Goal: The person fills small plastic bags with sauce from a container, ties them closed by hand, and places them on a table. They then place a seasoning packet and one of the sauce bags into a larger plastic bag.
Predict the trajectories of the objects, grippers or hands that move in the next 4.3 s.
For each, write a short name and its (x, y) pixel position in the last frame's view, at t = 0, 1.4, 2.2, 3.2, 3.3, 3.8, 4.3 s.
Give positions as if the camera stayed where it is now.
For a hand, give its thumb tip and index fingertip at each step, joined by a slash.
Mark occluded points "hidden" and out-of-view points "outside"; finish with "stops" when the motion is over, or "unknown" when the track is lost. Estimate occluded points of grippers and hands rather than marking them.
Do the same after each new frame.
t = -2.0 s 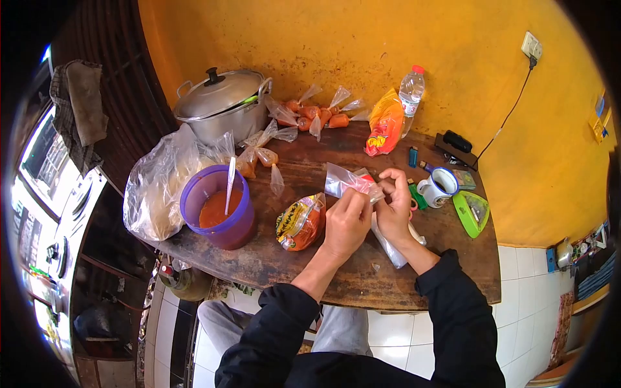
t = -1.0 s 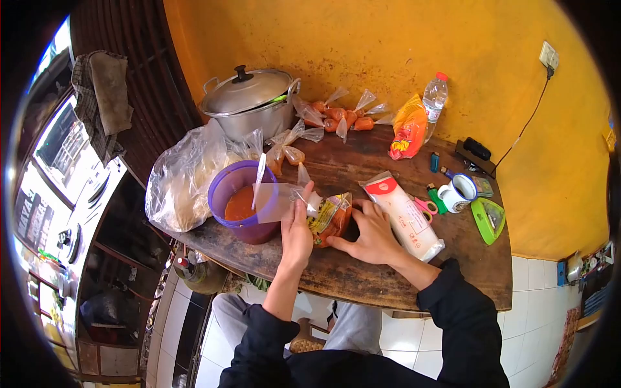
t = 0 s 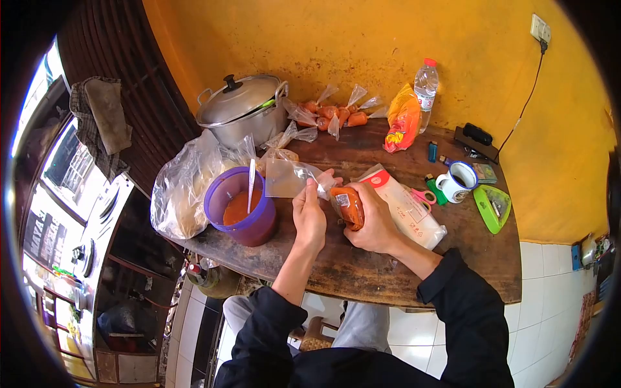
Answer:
small clear plastic sauce bag: (292, 178) (280, 183) (329, 212) (342, 203) (350, 200) (357, 221) (372, 238)
orange sauce pouch with yellow label: (348, 208) (353, 208) (287, 215) stops
left hand: (310, 179)/(332, 172) (296, 173)/(307, 163) (340, 219)/(350, 189) (329, 198)/(342, 182) (333, 198)/(349, 182) (352, 201)/(360, 204) (363, 218)/(374, 227)
right hand: (347, 224)/(349, 188) (351, 223)/(345, 190) (350, 202)/(347, 182) (424, 173)/(419, 150) (384, 195)/(377, 171) (340, 177)/(350, 186) (366, 141)/(369, 166)

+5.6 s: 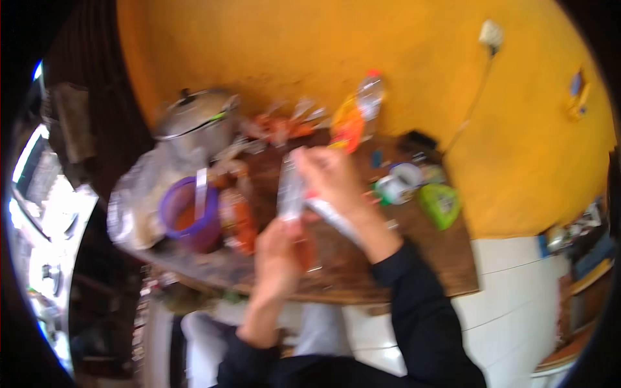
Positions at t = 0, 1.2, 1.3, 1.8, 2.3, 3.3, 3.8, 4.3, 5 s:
small clear plastic sauce bag: (301, 241) (273, 205) (277, 208) (284, 186) (273, 204) (266, 234) (285, 240) (287, 211) (287, 200)
left hand: (287, 218)/(308, 219) (270, 209)/(269, 214) (268, 216)/(268, 215) (247, 193)/(257, 192) (273, 216)/(268, 209) (258, 206)/(257, 208) (282, 224)/(280, 221) (296, 214)/(296, 212) (273, 187)/(287, 177)
right hand: (295, 154)/(296, 170) (289, 204)/(293, 202) (297, 199)/(302, 197) (277, 208)/(281, 208) (274, 196)/(289, 208) (272, 218)/(279, 213) (274, 197)/(287, 212) (285, 171)/(297, 195) (283, 215)/(281, 200)

